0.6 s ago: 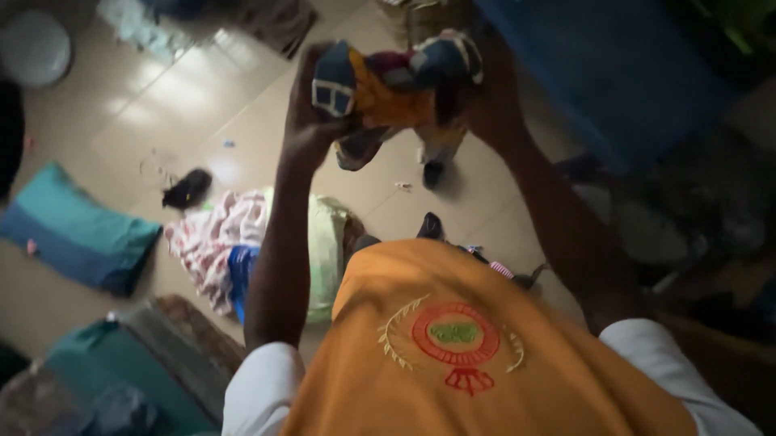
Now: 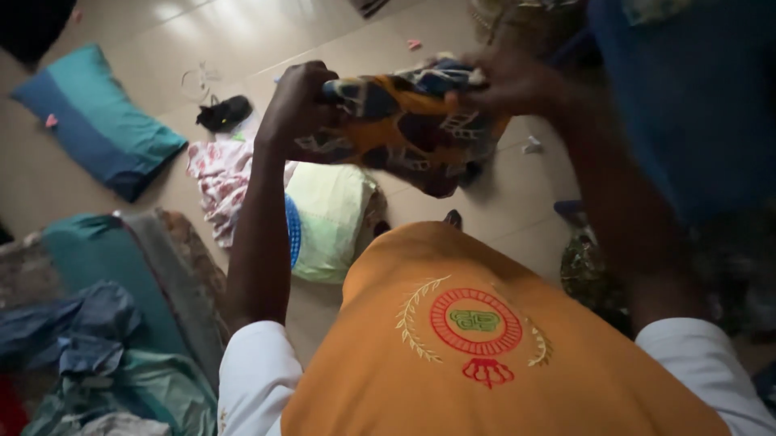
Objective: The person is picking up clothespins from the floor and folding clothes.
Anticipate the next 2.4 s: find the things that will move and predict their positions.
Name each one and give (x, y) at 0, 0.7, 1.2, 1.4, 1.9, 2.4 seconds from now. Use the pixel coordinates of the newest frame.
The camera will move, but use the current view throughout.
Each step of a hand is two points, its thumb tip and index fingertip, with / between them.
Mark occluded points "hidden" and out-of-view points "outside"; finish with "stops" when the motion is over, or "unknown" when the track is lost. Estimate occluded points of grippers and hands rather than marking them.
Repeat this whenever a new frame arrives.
orange and blue patterned cloth: (406, 119) (384, 108) (365, 113) (368, 128) (352, 136) (354, 134)
left hand: (338, 110)/(331, 88) (337, 148)/(337, 128) (300, 140)/(310, 129) (292, 142)/(300, 131) (265, 121)/(276, 127) (238, 127)/(248, 138)
right hand: (451, 104)/(449, 81) (440, 30)/(428, 41) (411, 97)/(427, 99) (428, 81)/(424, 87) (432, 136)/(409, 112) (432, 70)/(426, 70)

